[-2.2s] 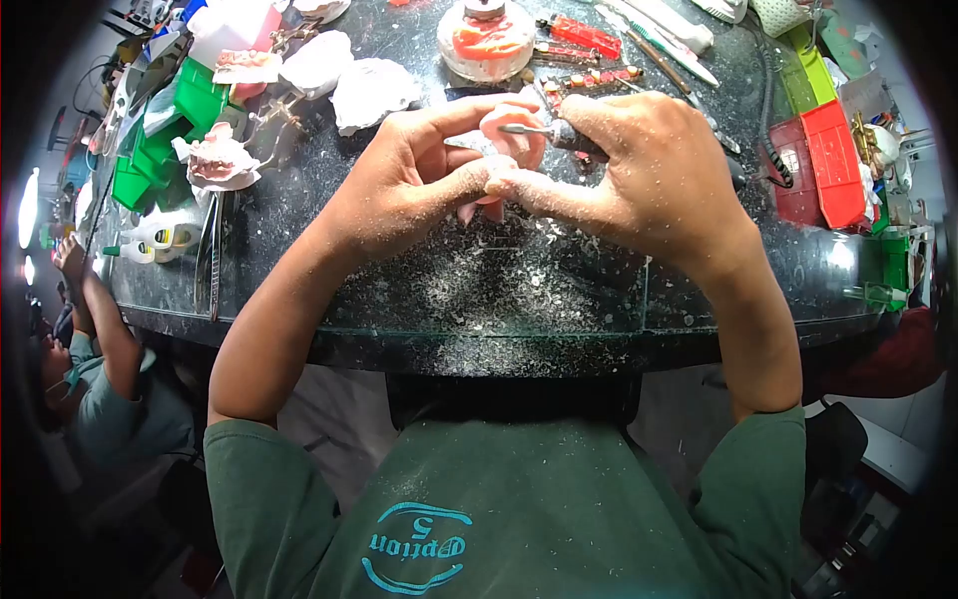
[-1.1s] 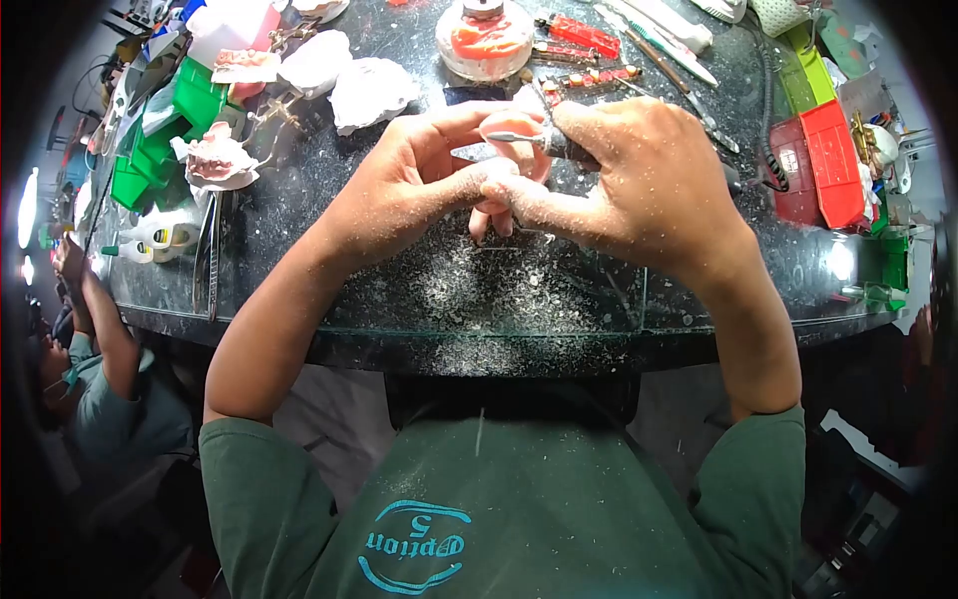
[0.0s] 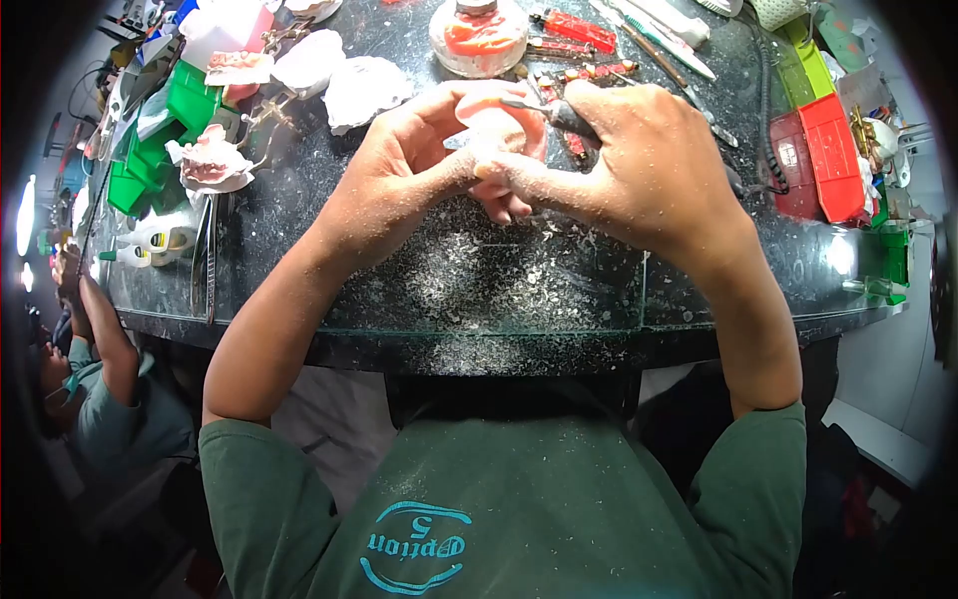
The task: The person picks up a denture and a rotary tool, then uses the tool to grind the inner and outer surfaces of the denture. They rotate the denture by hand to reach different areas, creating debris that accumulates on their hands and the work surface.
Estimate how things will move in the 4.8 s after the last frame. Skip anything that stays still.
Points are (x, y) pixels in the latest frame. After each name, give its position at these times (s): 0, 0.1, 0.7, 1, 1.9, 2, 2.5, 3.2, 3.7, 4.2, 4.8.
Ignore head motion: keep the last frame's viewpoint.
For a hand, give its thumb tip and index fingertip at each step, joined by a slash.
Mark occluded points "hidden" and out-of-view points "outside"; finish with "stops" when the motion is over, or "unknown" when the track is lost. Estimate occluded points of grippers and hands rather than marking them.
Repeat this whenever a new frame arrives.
pink denture: (501, 126) (497, 123) (487, 118) (490, 125) (488, 124) (487, 120) (480, 111) (483, 115) (459, 87) (467, 72) (523, 107)
gray rotary tool: (573, 117) (569, 120) (571, 112) (557, 116) (560, 125) (567, 115) (576, 110) (553, 109) (587, 85) (617, 74) (624, 78)
left hand: (498, 157)/(518, 97) (497, 153)/(513, 88) (492, 151)/(500, 74) (495, 158)/(497, 79) (497, 162)/(495, 75) (497, 158)/(493, 71) (488, 145)/(474, 72) (490, 146)/(466, 75) (479, 127)/(448, 43) (424, 88)/(435, 22) (463, 104)/(486, 60)
right hand: (495, 185)/(570, 134) (501, 184)/(578, 138) (500, 182)/(578, 139) (495, 181)/(566, 133) (493, 187)/(566, 139) (493, 187)/(565, 138) (507, 175)/(589, 131) (501, 175)/(567, 120) (515, 147)/(569, 94) (551, 101)/(573, 49) (596, 97)/(597, 90)

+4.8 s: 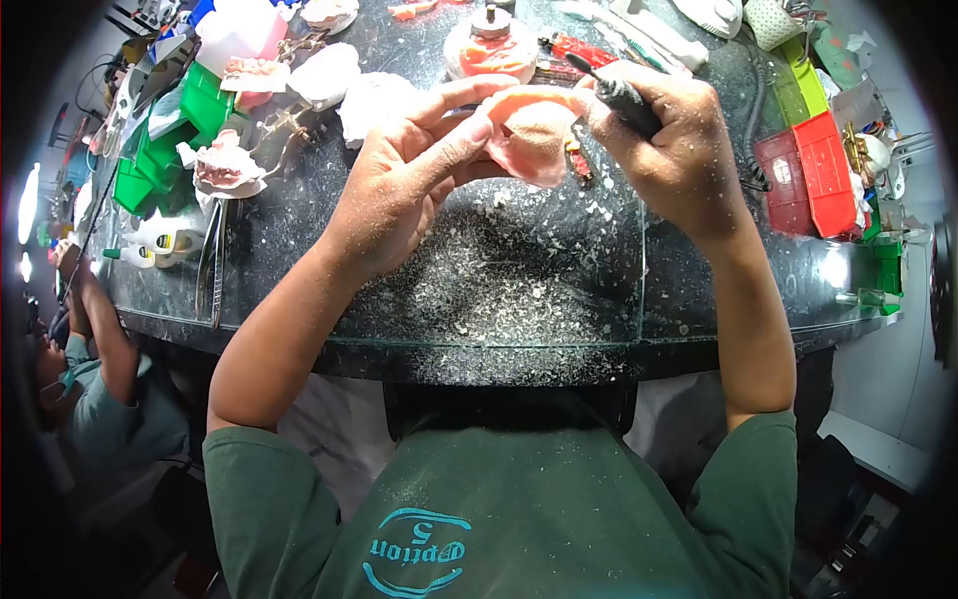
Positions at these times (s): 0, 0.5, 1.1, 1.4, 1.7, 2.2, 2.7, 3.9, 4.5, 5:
pink denture: (534, 130) (512, 130) (527, 112) (543, 154) (525, 119) (480, 86) (503, 116) (510, 118) (513, 120) (532, 117)
gray rotary tool: (629, 105) (598, 119) (612, 114) (629, 125) (607, 99) (633, 101) (582, 119) (585, 124) (580, 131) (633, 79)
left hand: (479, 126)/(500, 84) (464, 119)/(487, 97) (477, 129)/(508, 99) (505, 178)/(528, 161) (505, 163)/(515, 143) (475, 122)/(487, 107) (493, 150)/(499, 127) (499, 162)/(506, 142) (496, 162)/(503, 137) (487, 148)/(510, 123)
right hand: (602, 123)/(603, 116) (538, 164)/(600, 134) (557, 136)/(579, 132) (574, 165)/(580, 146) (574, 121)/(570, 88) (575, 94)/(598, 109) (518, 167)/(591, 134) (512, 177)/(591, 148) (518, 177)/(598, 149) (576, 95)/(574, 113)

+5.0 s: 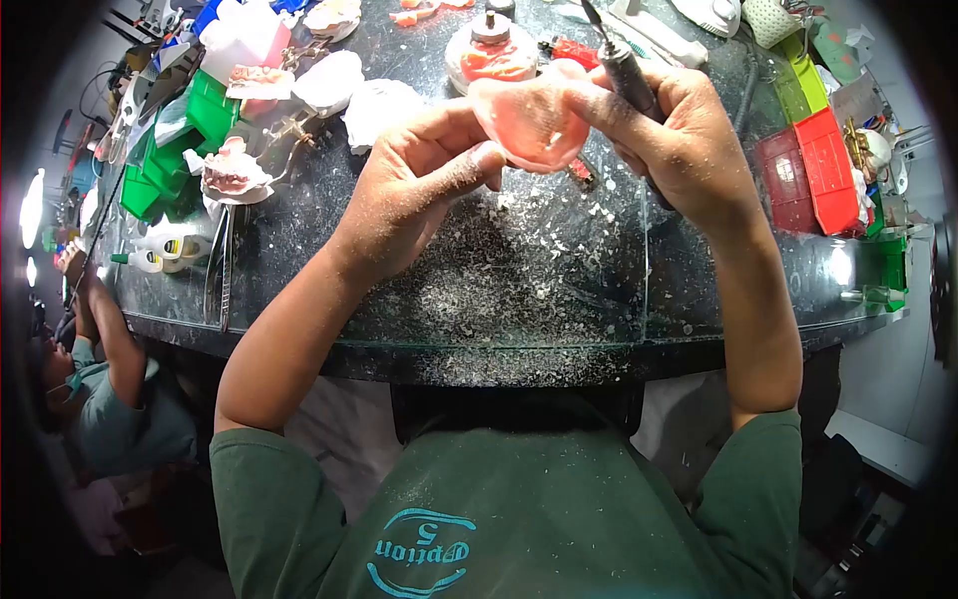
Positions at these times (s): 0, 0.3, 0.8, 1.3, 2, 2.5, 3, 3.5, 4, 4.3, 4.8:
pink denture: (531, 121) (532, 128) (511, 105) (512, 110) stops
gray rotary tool: (630, 81) (629, 83) (572, 154) (571, 155) (557, 165) (557, 160) (557, 162) stops
left hand: (489, 153)/(511, 128) (494, 175)/(499, 137) (481, 160)/(483, 134) (484, 159)/(485, 136) (484, 158)/(488, 131) (485, 161)/(491, 133) (485, 151)/(491, 127) (484, 161)/(495, 135) stops
right hand: (574, 99)/(573, 116) (561, 100)/(583, 105) (517, 182)/(587, 168) (517, 188)/(573, 169) (512, 192)/(567, 172) stops

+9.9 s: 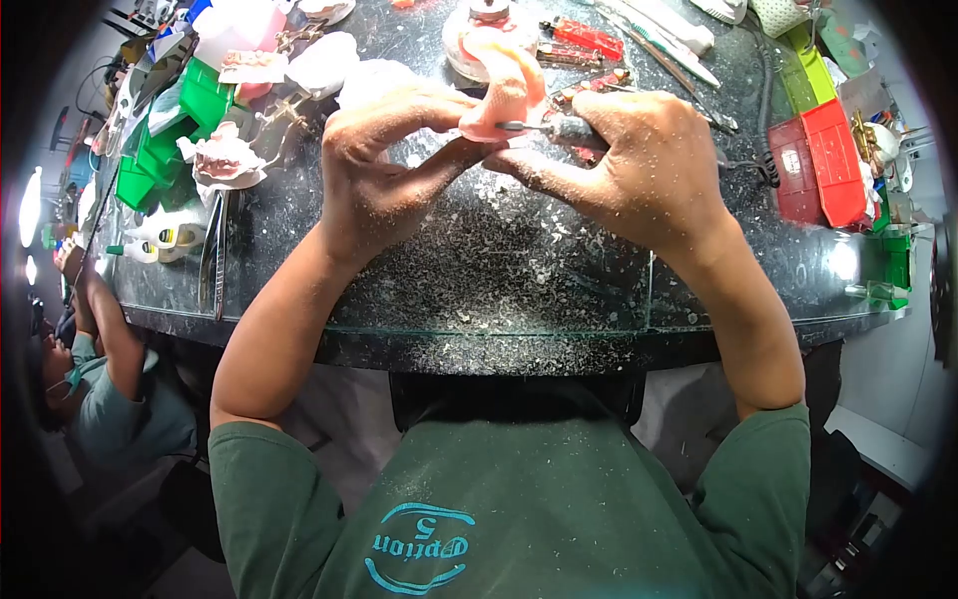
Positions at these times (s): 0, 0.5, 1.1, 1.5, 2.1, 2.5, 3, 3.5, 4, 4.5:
pink denture: (507, 93) (517, 113) (518, 125) (485, 141) (482, 153) (482, 151) (486, 134) (484, 127) (484, 145) (484, 152)
gray rotary tool: (578, 132) (591, 120) (614, 103) (601, 111) (593, 129) (593, 131) (597, 121) (597, 119) (580, 121) (576, 115)
left hand: (484, 148)/(486, 118) (487, 159)/(490, 134) (458, 107)/(496, 89) (461, 100)/(490, 99) (468, 107)/(494, 105) (464, 107)/(492, 102) (463, 107)/(488, 87) (455, 96)/(482, 83) (456, 95)/(488, 96) (461, 104)/(491, 104)
right hand: (515, 168)/(575, 138) (526, 151)/(566, 110) (553, 121)/(596, 110) (545, 151)/(608, 118) (539, 161)/(603, 132) (535, 163)/(607, 143) (535, 149)/(604, 134) (535, 140)/(605, 135) (531, 160)/(587, 129) (527, 165)/(581, 128)

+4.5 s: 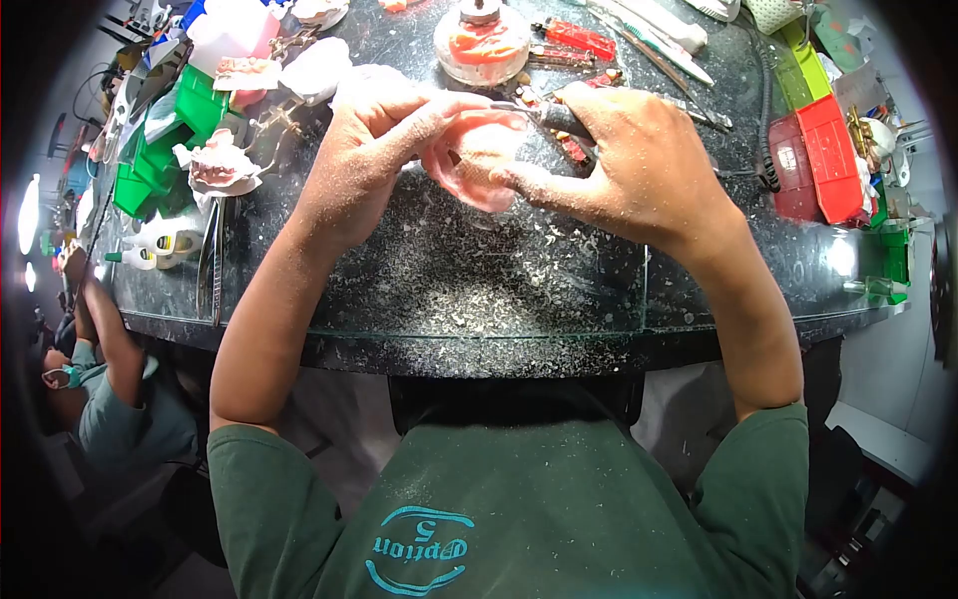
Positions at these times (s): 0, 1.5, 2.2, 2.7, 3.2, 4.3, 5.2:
pink denture: (476, 156) (483, 135) (470, 116) (459, 140) (487, 153) (499, 140) (494, 131)
gray rotary tool: (567, 117) (564, 116) (600, 81) (560, 134) (563, 134) (566, 121) (569, 115)
left hand: (452, 108)/(483, 108) (459, 121)/(498, 97) (415, 84)/(476, 87) (431, 78)/(478, 105) (477, 118)/(490, 107) (490, 138)/(482, 77) (459, 129)/(473, 64)
right hand: (520, 168)/(573, 129) (518, 152)/(581, 130) (534, 122)/(590, 96) (498, 191)/(578, 136) (527, 180)/(582, 140) (535, 160)/(586, 132) (538, 144)/(581, 121)

